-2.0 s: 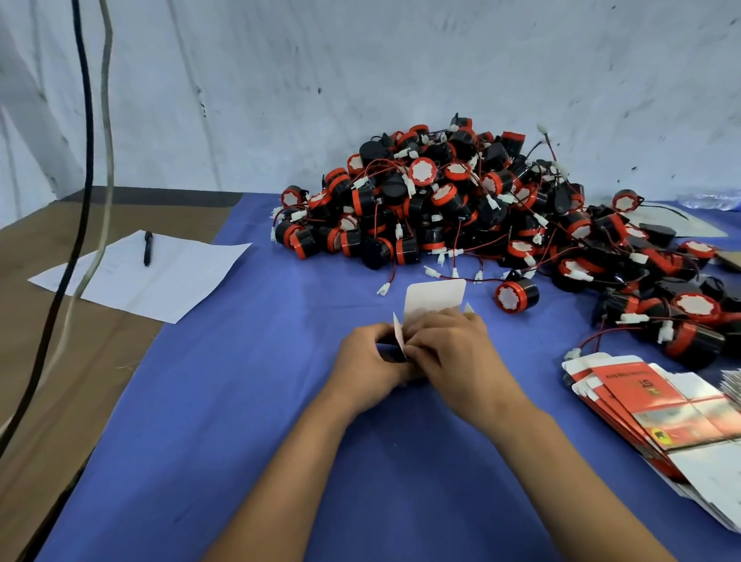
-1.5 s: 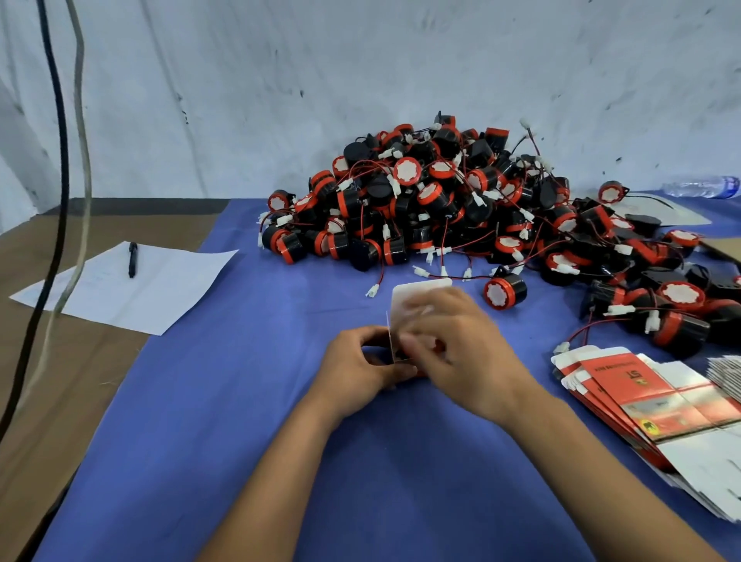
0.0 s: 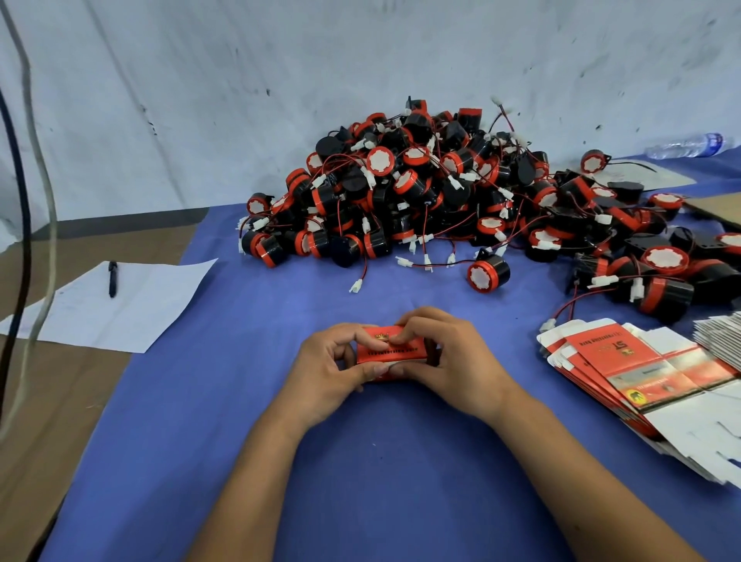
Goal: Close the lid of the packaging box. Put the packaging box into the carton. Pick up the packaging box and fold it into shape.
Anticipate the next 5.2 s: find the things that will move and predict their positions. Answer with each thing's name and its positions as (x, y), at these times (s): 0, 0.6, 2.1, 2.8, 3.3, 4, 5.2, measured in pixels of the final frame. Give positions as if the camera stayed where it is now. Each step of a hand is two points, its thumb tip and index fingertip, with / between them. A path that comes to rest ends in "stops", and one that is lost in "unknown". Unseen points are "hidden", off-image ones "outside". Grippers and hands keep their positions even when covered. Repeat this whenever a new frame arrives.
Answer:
red packaging box: (390, 351) (387, 352) outside hidden hidden hidden hidden
red packaging box: (654, 373) (654, 373) (654, 373) (654, 373) (617, 363) (426, 309) (410, 334)
left hand: (388, 367)/(383, 350) (387, 376)/(377, 320) outside outside (588, 326)/(578, 333) (383, 269)/(426, 297) (366, 299)/(387, 295)
right hand: (390, 367)/(397, 342) (402, 335)/(378, 317) outside outside (608, 389)/(658, 321) (425, 280)/(403, 296) (410, 318)/(411, 295)

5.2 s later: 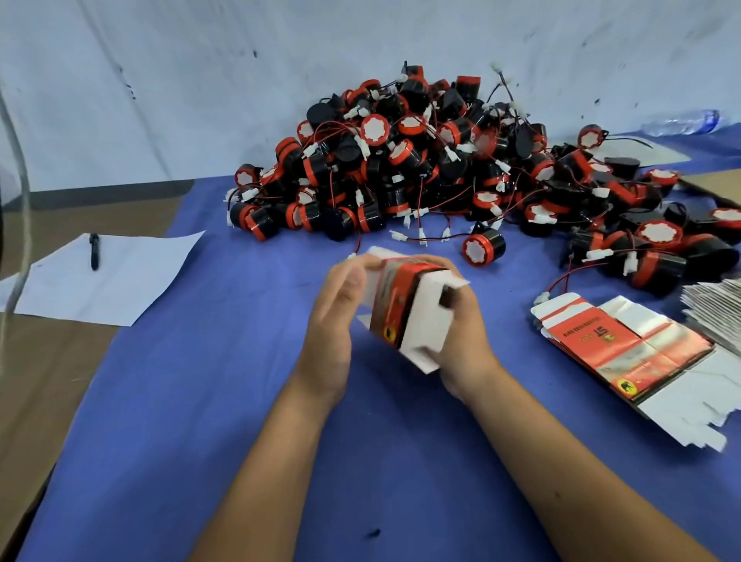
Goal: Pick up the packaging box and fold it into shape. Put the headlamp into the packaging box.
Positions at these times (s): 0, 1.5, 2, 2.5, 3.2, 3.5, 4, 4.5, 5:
red packaging box: (405, 305) (385, 279) (378, 286) (387, 306) (377, 299) (380, 306) (380, 307) (373, 310) (365, 320)
black and red headlamp: (483, 247) (483, 247) (483, 247) (483, 247) (483, 247) (470, 256) (447, 272) (427, 272) (368, 280)
left hand: (362, 268)/(382, 266) (399, 289)/(390, 243) (370, 288)/(387, 265) (369, 340)/(371, 251) (376, 294)/(368, 280) (350, 305)/(358, 293) (350, 312)/(360, 295) (342, 309)/(352, 297) (347, 293)/(351, 307)
right hand: (406, 288)/(407, 266) (401, 279)/(409, 291) (390, 272)/(380, 283) (382, 304)/(384, 285) (375, 351)/(371, 324) (452, 245)/(445, 249) (433, 288)/(457, 288) (417, 289)/(430, 255) (368, 300)/(375, 259)

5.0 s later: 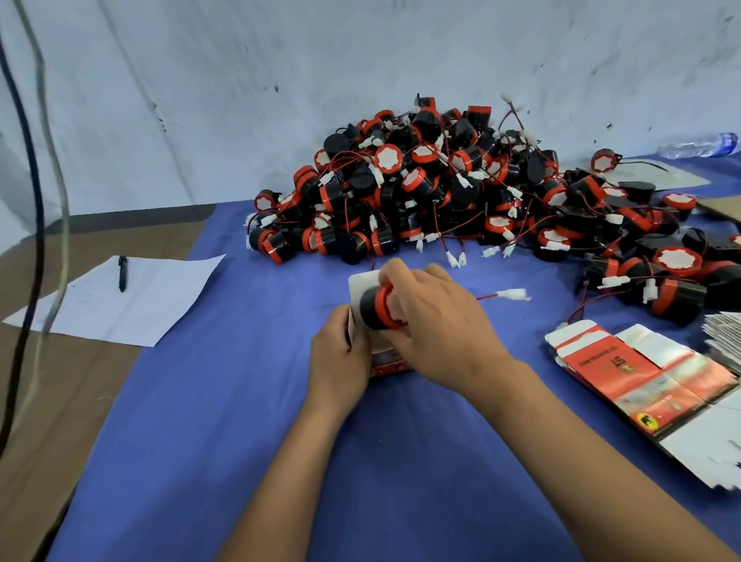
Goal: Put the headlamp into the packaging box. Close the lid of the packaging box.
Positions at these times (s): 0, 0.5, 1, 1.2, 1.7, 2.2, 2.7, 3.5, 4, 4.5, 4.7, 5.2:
red packaging box: (377, 345) (383, 348) (369, 331) (372, 328) (374, 327) (373, 322) (374, 329) (396, 342) (398, 347) (393, 353) stops
black and red headlamp: (381, 307) (382, 336) hidden hidden hidden hidden hidden (398, 339) hidden hidden hidden hidden
left hand: (360, 318)/(364, 332) (371, 323)/(373, 320) (384, 326)/(375, 337) (384, 331)/(378, 335) (388, 329)/(384, 326) (380, 330)/(373, 340) (388, 369)/(388, 327) (395, 365)/(384, 323) (390, 337)/(388, 318) (368, 352)/(384, 330) (397, 368)/(395, 333) (393, 378)/(387, 313)
right hand: (380, 327)/(387, 287) (412, 331)/(392, 314) (400, 338)/(391, 343) (403, 335)/(396, 340) (406, 328)/(396, 324) (380, 317)/(378, 313) (392, 334)/(376, 339) (436, 302)/(430, 306) (417, 326)/(407, 306) (408, 345)/(402, 350) (395, 367)/(403, 349) (407, 333)/(384, 320)

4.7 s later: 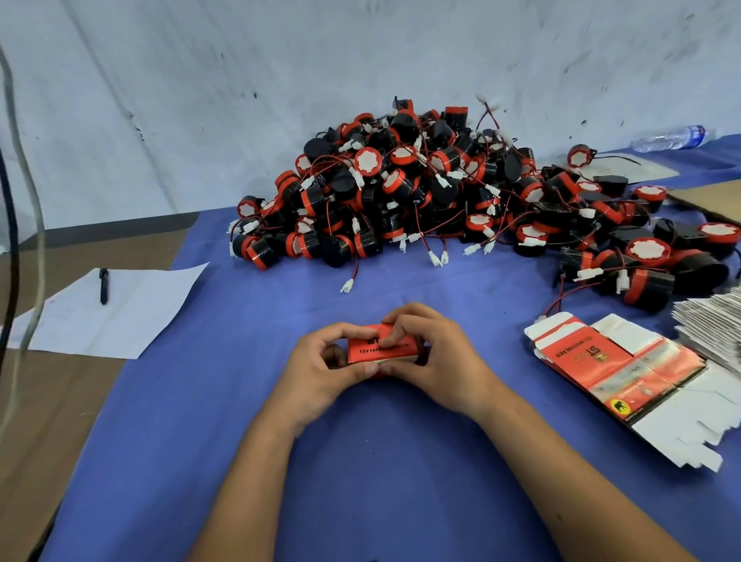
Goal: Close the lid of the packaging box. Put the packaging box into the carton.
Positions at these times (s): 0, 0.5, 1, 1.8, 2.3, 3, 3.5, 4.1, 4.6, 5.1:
red packaging box: (380, 350) (378, 354) (369, 346) (378, 337) (486, 328) outside hidden hidden hidden hidden
red packaging box: (626, 375) (626, 375) (626, 375) (626, 375) (626, 375) (626, 375) (592, 363) (473, 321) (405, 324) (411, 346)
left hand: (381, 367)/(378, 333) (378, 378)/(369, 314) (376, 363)/(364, 315) (368, 359)/(369, 341) (490, 299)/(494, 301) outside (541, 344)/(549, 351) (440, 275)/(467, 299) (358, 299)/(385, 300) (379, 307)/(394, 313)
right hand: (379, 367)/(385, 348) (388, 332)/(365, 321) (390, 350)/(362, 322) (401, 357)/(390, 348) (501, 347)/(527, 318) outside (583, 395)/(633, 335) (447, 376)/(490, 249) (411, 296)/(358, 304) (422, 321)/(364, 305)

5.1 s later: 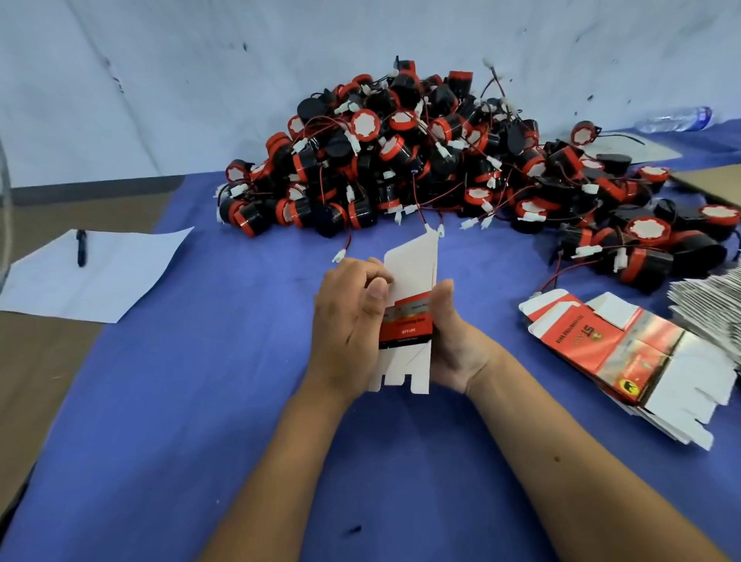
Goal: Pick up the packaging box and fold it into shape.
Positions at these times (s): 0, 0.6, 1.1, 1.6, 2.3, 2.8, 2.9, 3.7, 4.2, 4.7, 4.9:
red packaging box: (404, 316) (376, 314) (360, 318) (357, 323) (402, 286) (372, 296) (376, 295) (364, 294) (346, 293) (360, 298) (384, 288)
left hand: (373, 273)/(388, 282) (363, 271)/(374, 304) (324, 259)/(364, 293) (338, 257)/(376, 286) (388, 277)/(386, 264) (358, 275)/(367, 269) (357, 269)/(362, 249) (332, 261)/(344, 234) (334, 264)/(326, 259) (335, 275)/(354, 246) (337, 308)/(348, 230)
right hand: (418, 287)/(356, 273) (378, 277)/(383, 265) (349, 336)/(361, 263) (343, 333)/(365, 243) (414, 262)/(403, 238) (377, 283)/(369, 275) (374, 291)/(374, 274) (393, 289)/(376, 235) (369, 294)/(353, 265) (356, 291)/(371, 258) (382, 279)/(394, 255)

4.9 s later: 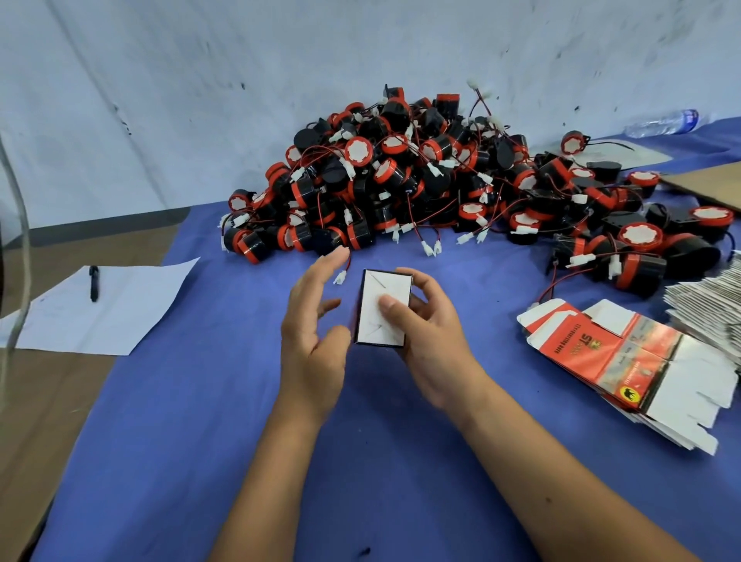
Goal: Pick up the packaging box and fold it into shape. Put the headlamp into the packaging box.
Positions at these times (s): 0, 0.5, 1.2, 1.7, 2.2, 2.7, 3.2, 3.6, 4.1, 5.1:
red packaging box: (382, 308) (375, 320) (371, 308) (337, 308) (338, 309) (341, 315) (351, 348) (354, 332) (361, 326) (356, 317)
black and red headlamp: (358, 235) (358, 235) (358, 235) (343, 236) (388, 232) (405, 330) (340, 301) (358, 309) (358, 320) hidden
left hand: (338, 330)/(344, 255) (380, 335)/(358, 267) (362, 308)/(353, 301) (307, 313)/(303, 303) (310, 315)/(307, 306) (310, 320)/(309, 314) (334, 326)/(342, 312) (332, 306)/(343, 316) (359, 318)/(353, 306) (365, 319)/(355, 308)
right hand: (380, 300)/(390, 275) (374, 316)/(377, 274) (367, 348)/(364, 330) (368, 251)/(344, 221) (397, 258)/(396, 259) (399, 355)/(400, 312) (333, 322)/(345, 277) (372, 322)/(374, 302) (390, 307)/(385, 308) (380, 319)/(367, 320)

